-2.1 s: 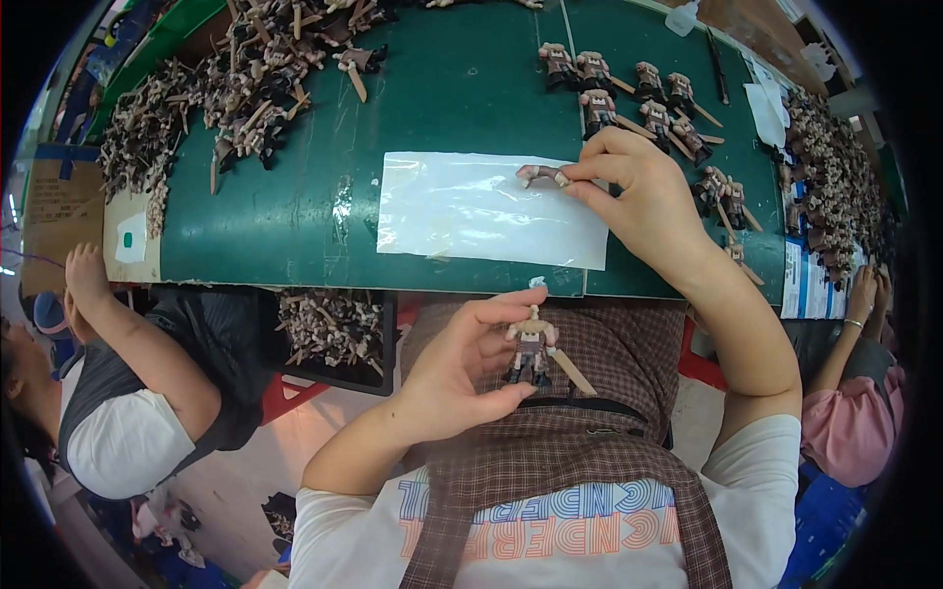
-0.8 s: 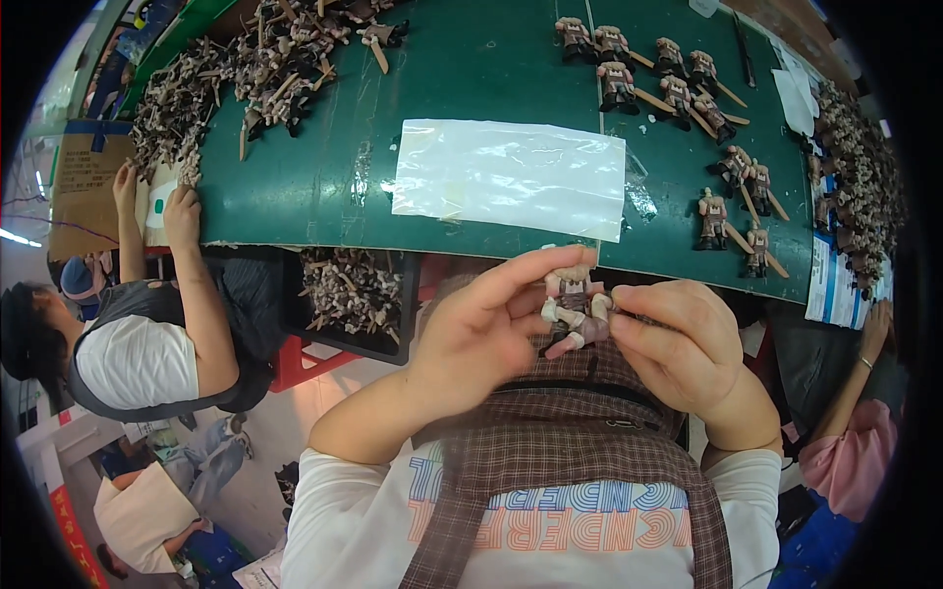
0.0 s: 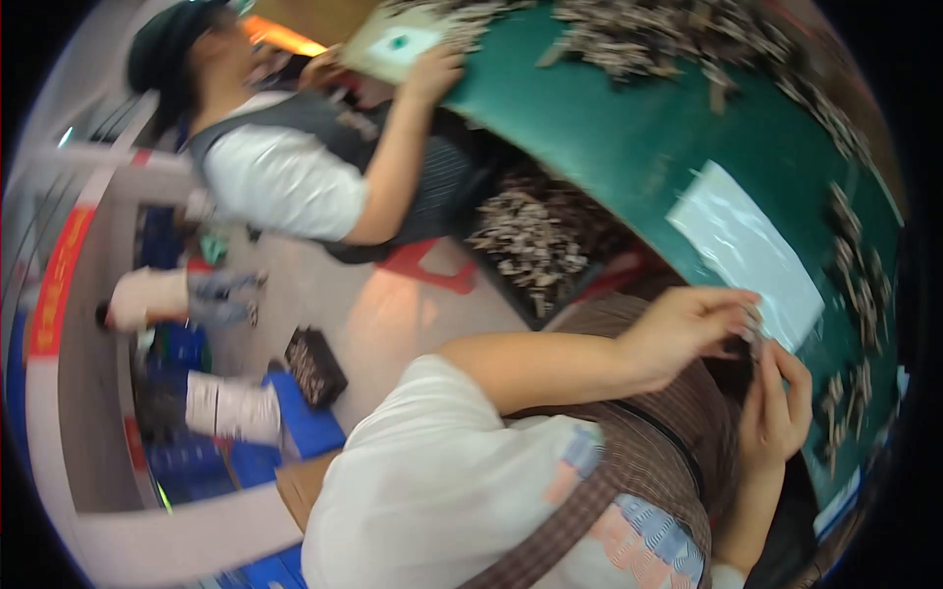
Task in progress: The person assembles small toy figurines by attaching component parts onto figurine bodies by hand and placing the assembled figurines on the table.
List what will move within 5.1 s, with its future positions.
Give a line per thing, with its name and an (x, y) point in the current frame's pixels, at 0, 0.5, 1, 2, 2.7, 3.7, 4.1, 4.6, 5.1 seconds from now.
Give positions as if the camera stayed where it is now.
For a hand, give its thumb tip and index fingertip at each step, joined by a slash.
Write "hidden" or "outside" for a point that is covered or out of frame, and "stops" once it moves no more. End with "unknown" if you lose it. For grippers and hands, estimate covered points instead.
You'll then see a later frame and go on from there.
figurine body with sword: (747, 327) (696, 334) (648, 328) hidden hidden hidden hidden hidden hidden
small figurine limb part: (756, 342) (703, 324) (656, 329) hidden hidden hidden hidden hidden hidden
figurine body with sword: (840, 206) (840, 206) (840, 206) (840, 206) (800, 157) (744, 340) (748, 356) (759, 355) (752, 338)
small figurine limb part: hidden hidden hidden (871, 168) (827, 276) (747, 381) (743, 388) (744, 383) (741, 354)
left hand: (736, 315)/(752, 301) (684, 316)/(705, 306) (628, 307)/(660, 301) (637, 322)/(661, 311) (796, 188)/(800, 138) (708, 401)/(764, 305) (703, 435)/(765, 323) (737, 355)/(764, 325) (735, 332)/(758, 302)
right hand: (763, 374)/(766, 347) (701, 351)/(716, 320) (643, 363)/(683, 299) (867, 176)/(869, 176) (833, 314)/(837, 302) (763, 396)/(782, 376) (751, 411)/(768, 392) (747, 410)/(767, 391) (737, 384)/(769, 347)

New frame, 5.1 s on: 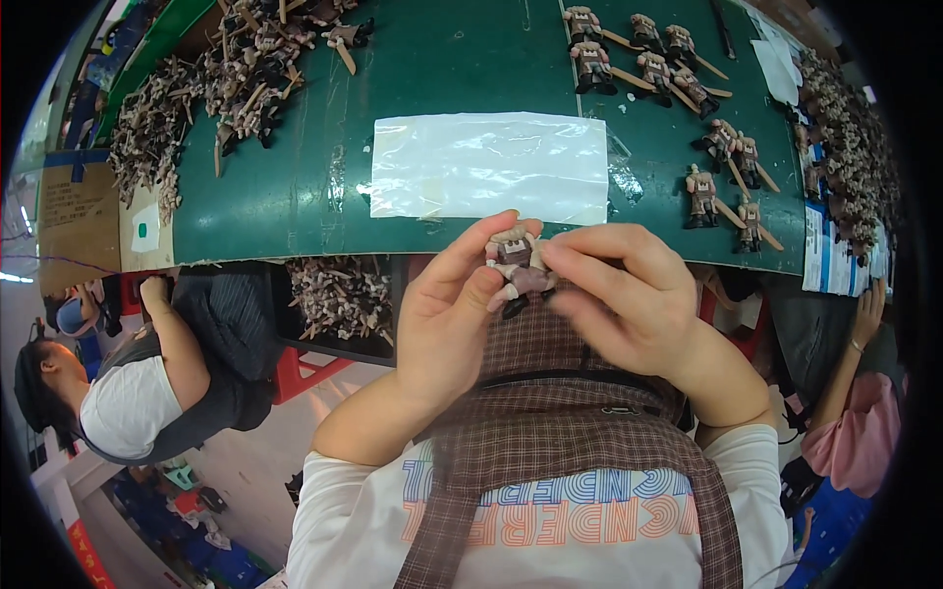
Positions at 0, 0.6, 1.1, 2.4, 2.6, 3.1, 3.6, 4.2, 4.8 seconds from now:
figurine body with sword: (516, 262) (526, 266) (361, 303) hidden hidden hidden hidden hidden hidden
small figurine limb part: (526, 280) (532, 276) (366, 309) hidden hidden hidden hidden hidden hidden
figurine body with sword: (592, 66) (592, 66) (592, 66) (592, 66) (592, 66) (592, 66) (586, 63) (388, 170) (469, 234)
small figurine limb part: hidden hidden hidden (681, 114) (652, 185) (607, 276) (711, 218) (551, 135) (583, 120)
left hand: (495, 271)/(511, 210) (504, 272)/(517, 221) (345, 303)/(351, 270) (311, 215)/(299, 204) (332, 290)/(326, 278) (603, 293)/(627, 248) (591, 96)/(580, 38) (414, 209)/(395, 119) (484, 292)/(471, 178)
right hand: (558, 301)/(545, 253) (561, 291)/(552, 249) (551, 30)/(548, 8) (680, 116)/(680, 96) (671, 176)/(653, 151) (628, 298)/(627, 262) (714, 252)/(717, 230) (587, 163)/(590, 151) (614, 160)/(608, 139)

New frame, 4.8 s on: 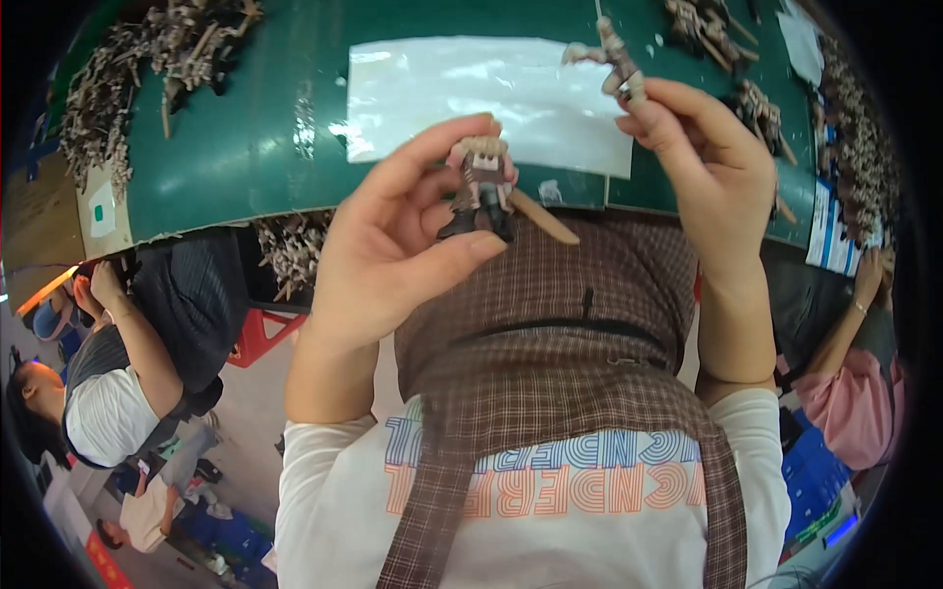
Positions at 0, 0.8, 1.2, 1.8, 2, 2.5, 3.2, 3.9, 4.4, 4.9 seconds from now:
figurine body with sword: (482, 184) (599, 257) (599, 250) (559, 207) (529, 173) (512, 208) (527, 199) (534, 195) (529, 214) hidden
small figurine limb part: (611, 62) (617, 292) (607, 284) (595, 186) (562, 163) (519, 214) (528, 195) (537, 196) (531, 216) hidden
left hand: (498, 254)/(481, 117) (586, 342)/(600, 197) (588, 341)/(588, 189) (559, 194)/(563, 132) (498, 176)/(510, 118) (484, 205)/(484, 140) (482, 189)/(501, 145) (495, 192)/(506, 148) (484, 208)/(506, 164) (287, 241)/(279, 222)
right hand: (644, 110)/(637, 86) (640, 303)/(650, 286) (630, 300)/(637, 286) (646, 197)/(639, 179) (592, 185)/(576, 148) (544, 241)/(549, 171) (552, 226)/(554, 168) (558, 220)/(553, 161) (552, 247)/(562, 184) outside

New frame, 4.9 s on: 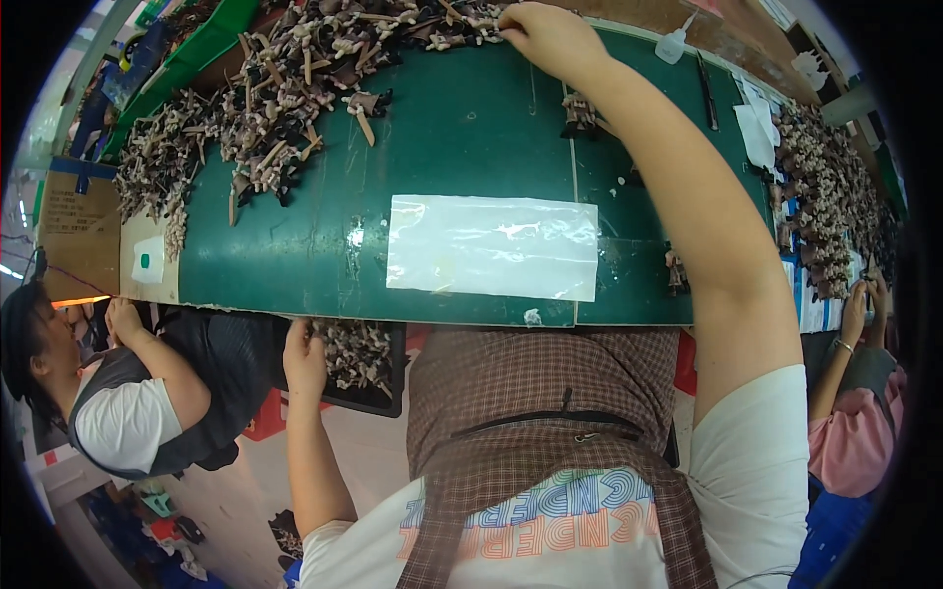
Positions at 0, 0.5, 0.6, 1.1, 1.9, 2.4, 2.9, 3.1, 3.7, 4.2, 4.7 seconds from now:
figurine body with sword: (578, 113) (578, 113) (578, 113) (578, 113) (590, 116) (479, 140) (480, 340) (504, 327) (548, 342) (548, 343) (527, 327)
small figurine limb part: hidden (524, 53) (533, 51) (532, 56) (620, 62) (562, 212) (538, 216) (560, 219) (564, 368) (561, 370) (538, 342)
left hand: (321, 332)/(314, 314) (413, 382)/(421, 353) (446, 369)/(461, 336) (518, 87)/(518, 52) (598, 94)/(576, 51) (491, 183)/(473, 106) (486, 384)/(484, 296) (518, 380)/(506, 284) (560, 413)/(554, 299) (536, 393)/(549, 302) (515, 333)/(525, 285)
right hand: (508, 41)/(517, 23) (527, 48)/(520, 38) (540, 41)/(531, 38) (546, 52)/(532, 43) (628, 89)/(620, 82) (599, 226)/(597, 216) (572, 233)/(573, 222) (593, 254)/(592, 242) (594, 377)/(591, 365) (589, 378)/(589, 364) (564, 364)/(561, 330)

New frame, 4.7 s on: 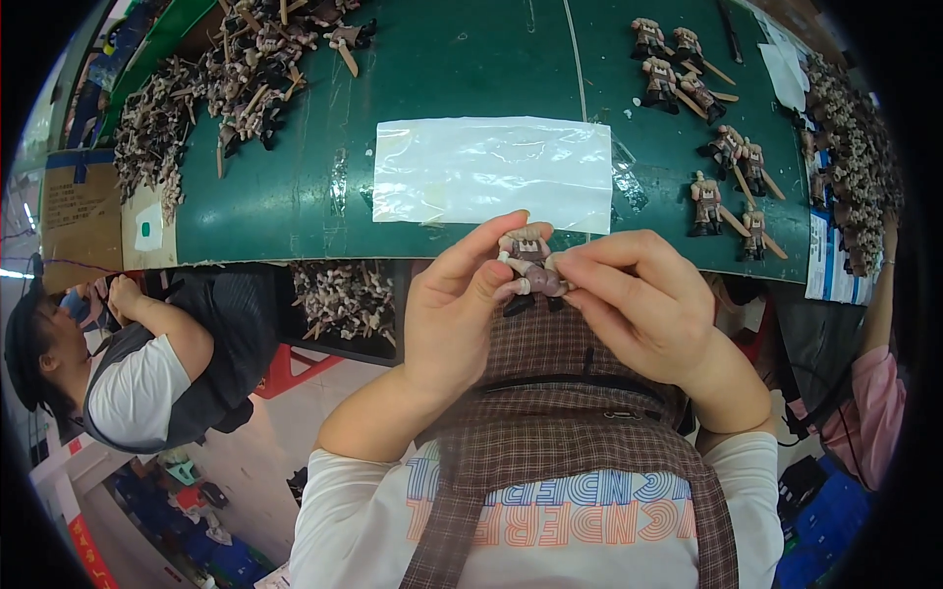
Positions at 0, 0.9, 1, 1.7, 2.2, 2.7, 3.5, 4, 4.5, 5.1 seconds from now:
figurine body with sword: (526, 261) (337, 291) hidden hidden hidden hidden hidden hidden hidden hidden
small figurine limb part: (538, 278) (344, 295) hidden hidden hidden hidden hidden hidden hidden hidden
figurine body with sword: (659, 84) (659, 84) (659, 83) (659, 78) (539, 36) (467, 290) (546, 285) (547, 288) (516, 273) (525, 269)
small figurine limb part: hidden outside outside (720, 48) (639, 85) (530, 140) (573, 318) (569, 321) (530, 297) (533, 273)
left hand: (509, 267)/(522, 211) (324, 297)/(324, 267) (309, 293)/(304, 265) (658, 113)/(650, 50) (573, 94)/(542, 18) (477, 348)/(471, 243) (555, 354)/(548, 232) (560, 374)/(547, 237) (492, 289)/(515, 224) (494, 268)/(507, 220)
right hand: (571, 306)/(564, 262) outside outside (732, 78)/(721, 69) (656, 111)/(657, 99) (569, 162)/(573, 150) (606, 328)/(606, 309) (610, 336)/(604, 310) (583, 317)/(576, 293) (553, 302)/(554, 248)

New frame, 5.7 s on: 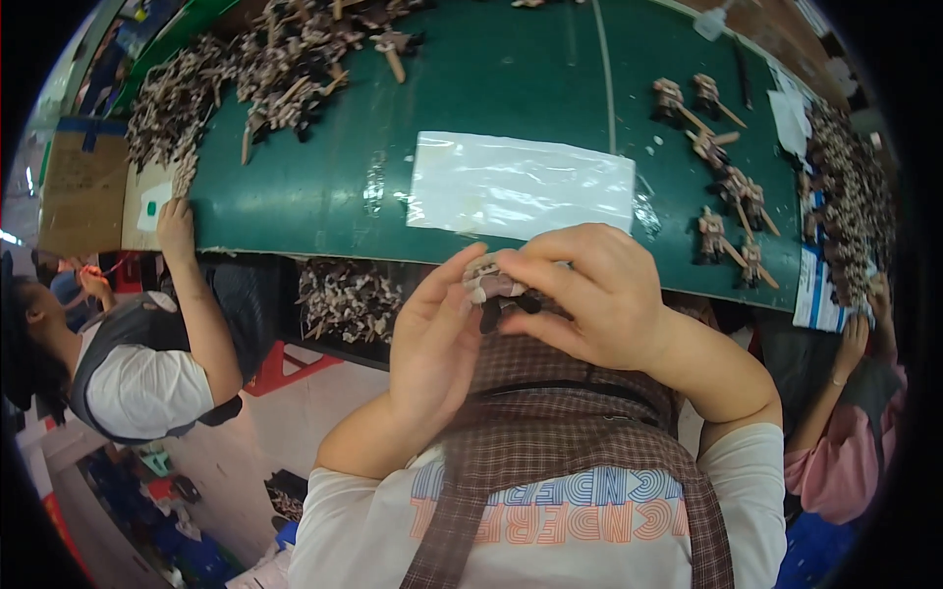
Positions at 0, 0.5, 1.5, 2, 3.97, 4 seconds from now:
figurine body with sword: (497, 289) (497, 289) (416, 316) hidden hidden hidden
small figurine limb part: (502, 286) (492, 284) (422, 321) hidden hidden hidden
small figurine limb part: hidden hidden outside (535, 7) (763, 121) (760, 117)
left hand: (460, 292)/(476, 245) (478, 283)/(511, 246) (394, 311)/(414, 283) (373, 304)/(363, 278) (687, 92)/(678, 90) (684, 97)/(670, 81)
right hand: (523, 315)/(513, 266) (521, 308)/(507, 277) (567, 188)/(557, 128) (548, 14)/outside (738, 151)/(737, 125) (739, 147)/(737, 123)

